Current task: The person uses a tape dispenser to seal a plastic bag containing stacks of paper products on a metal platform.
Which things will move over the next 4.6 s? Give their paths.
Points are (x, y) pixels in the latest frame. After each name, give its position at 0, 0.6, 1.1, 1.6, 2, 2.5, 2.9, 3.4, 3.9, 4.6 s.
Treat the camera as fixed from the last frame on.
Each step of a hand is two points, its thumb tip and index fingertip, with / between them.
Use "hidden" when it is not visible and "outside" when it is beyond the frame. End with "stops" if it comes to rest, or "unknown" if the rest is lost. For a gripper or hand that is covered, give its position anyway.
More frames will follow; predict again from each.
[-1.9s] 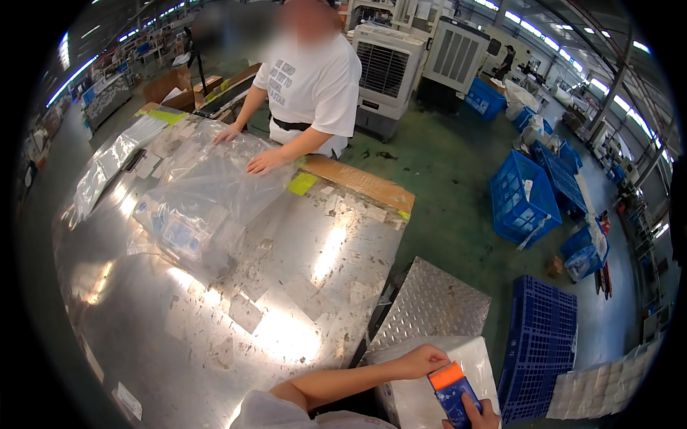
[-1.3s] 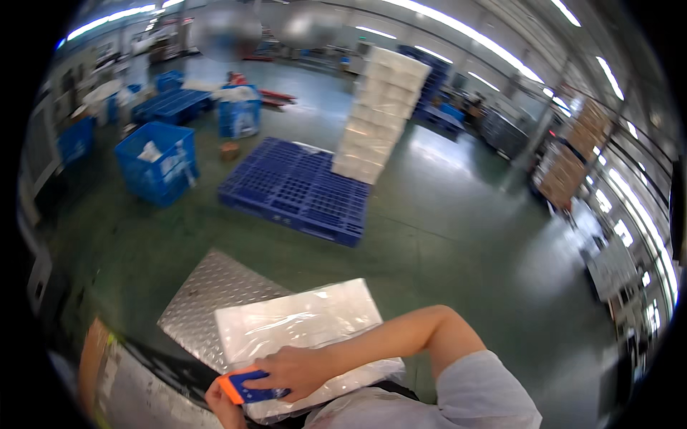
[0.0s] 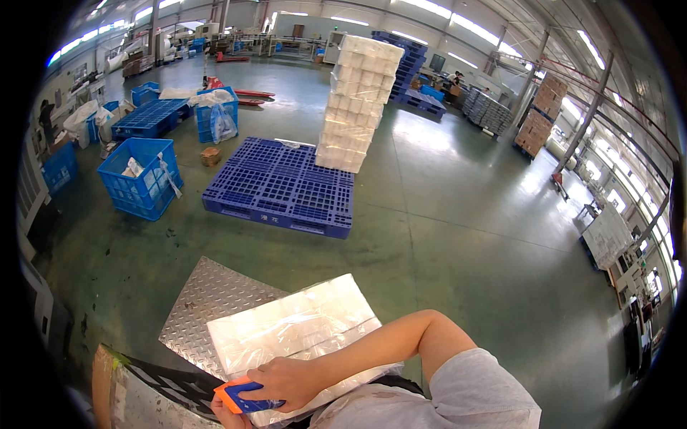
orange and blue tape dispenser: (245, 396) (245, 395) (246, 396) (246, 396) (293, 373) (298, 373) (299, 375) (312, 373) (305, 361) (304, 362)
left hand: (223, 392)/(231, 385) (220, 392)/(228, 385) (220, 391)/(226, 385) (218, 391)/(226, 384) (200, 403)/(206, 404) (225, 390)/(228, 390) (220, 389)/(211, 384) (245, 380)/(244, 378) (249, 374)/(245, 373) (246, 377)/(236, 376)
right hand: (279, 406)/(241, 394) (279, 405)/(241, 394) (278, 405)/(241, 394) (278, 405)/(239, 394) (328, 382)/(289, 371) (322, 382)/(298, 369) (325, 386)/(295, 373) (336, 387)/(310, 372) (337, 370)/(307, 357) (338, 371)/(306, 357)

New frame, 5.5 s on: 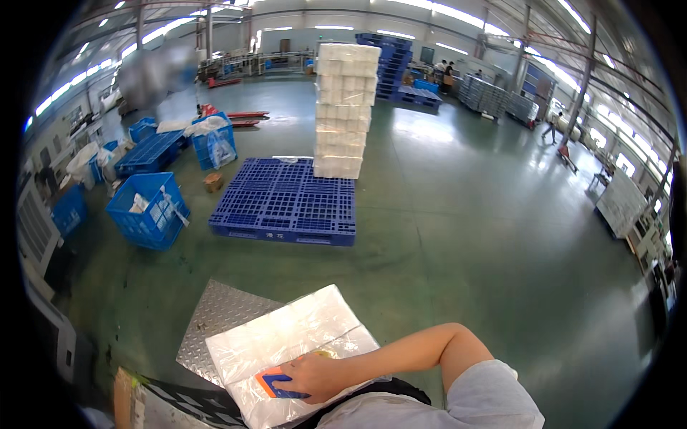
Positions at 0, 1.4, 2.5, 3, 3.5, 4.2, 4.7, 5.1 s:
left hand: outside outside outside (316, 399)/(317, 388) (240, 373)/(229, 359) (249, 373)/(243, 359) stops
right hand: (307, 396)/(278, 384) (302, 399)/(275, 386) (303, 397)/(274, 385) (316, 388)/(287, 375) (313, 386)/(285, 369) stops

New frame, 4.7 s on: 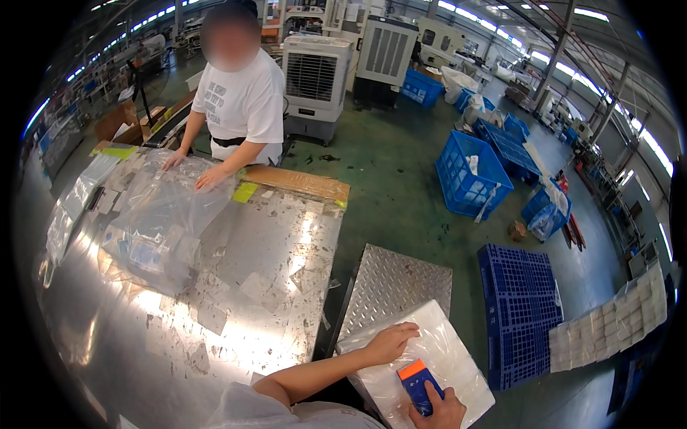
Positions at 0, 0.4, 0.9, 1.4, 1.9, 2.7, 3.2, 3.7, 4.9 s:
left hand: (403, 341)/(416, 335) (404, 341)/(416, 335) (408, 343)/(417, 337) (416, 355)/(423, 332) (403, 344)/(413, 322) (405, 344)/(413, 321) (418, 351)/(424, 327) stops
right hand: (410, 407)/(429, 384) (409, 407)/(429, 384) (410, 407)/(429, 384) (408, 407)/(425, 386) (397, 398)/(408, 382) (398, 401)/(416, 379) (410, 407)/(428, 386) stops

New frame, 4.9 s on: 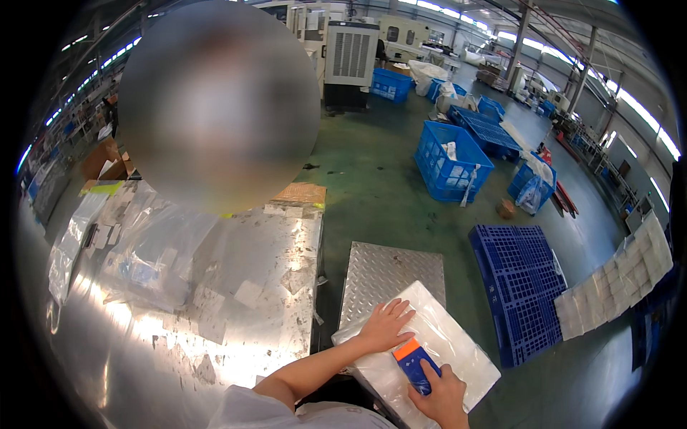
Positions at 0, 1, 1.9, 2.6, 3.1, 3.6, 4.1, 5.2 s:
orange and blue tape dispenser: (416, 365) (407, 361) (409, 360) (408, 359) (406, 359) (407, 360) (413, 365) (456, 383)
left hand: (412, 335)/(412, 311) (408, 321)/(413, 297) (410, 316)/(412, 295) (410, 316)/(413, 295) (410, 315)/(413, 295) (411, 316)/(414, 295) (417, 323)/(419, 302) (425, 322)/(428, 302)
right hand: (410, 388)/(424, 365) (395, 380)/(408, 359) (394, 378)/(409, 357) (394, 378)/(409, 358) (394, 378)/(409, 360) (396, 379)/(409, 360) (397, 385)/(412, 361) (451, 412)/(461, 380)

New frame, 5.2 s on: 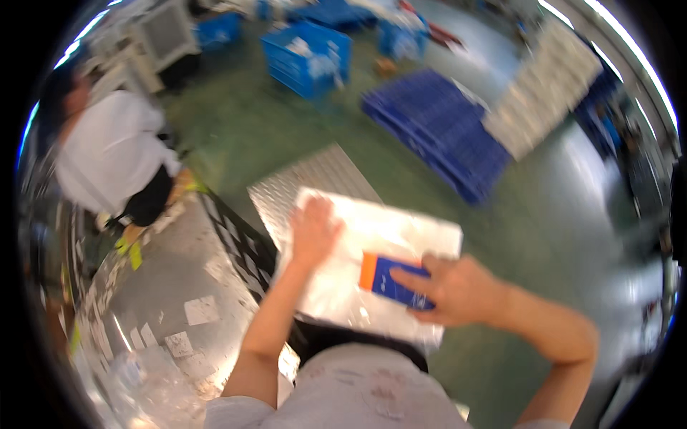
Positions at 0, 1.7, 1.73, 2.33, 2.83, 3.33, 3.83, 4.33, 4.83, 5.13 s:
orange and blue tape dispenser: (398, 281) (386, 235) (383, 235) (386, 233) (387, 237) stops
left hand: (339, 225)/(327, 204) (448, 352)/(447, 345) (444, 351)/(442, 347) (428, 349)/(427, 344) (430, 352)/(430, 346) (431, 352)/(433, 346) (434, 347)/(437, 340) (432, 347)/(436, 341) (439, 341)/(444, 334) (441, 338)/(447, 331)
right hand: (418, 314)/(401, 276) (381, 274)/(375, 257) (376, 272)/(367, 258) (374, 271)/(370, 258) (379, 274)/(371, 260) stops

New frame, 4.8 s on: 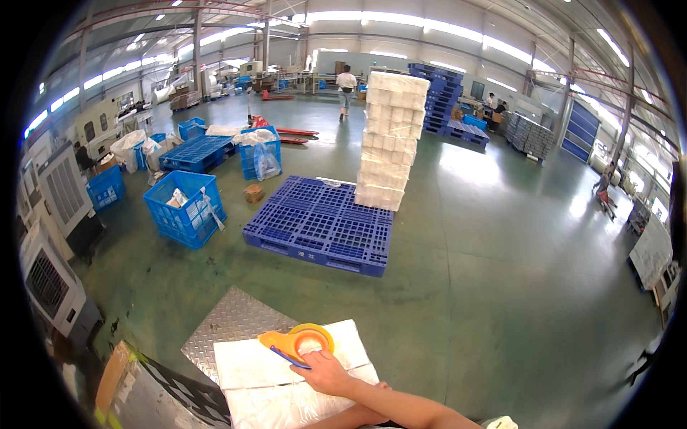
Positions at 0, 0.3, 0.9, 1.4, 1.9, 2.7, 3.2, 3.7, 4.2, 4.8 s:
left hand: (400, 399)/(401, 391) (400, 396)/(401, 388) (401, 393)/(403, 384) (403, 393)/(405, 383) (404, 395)/(408, 383) (406, 398)/(411, 385) (406, 404)/(411, 390) (401, 407)/(404, 394) (399, 406)/(396, 405) (399, 404)/(394, 405)

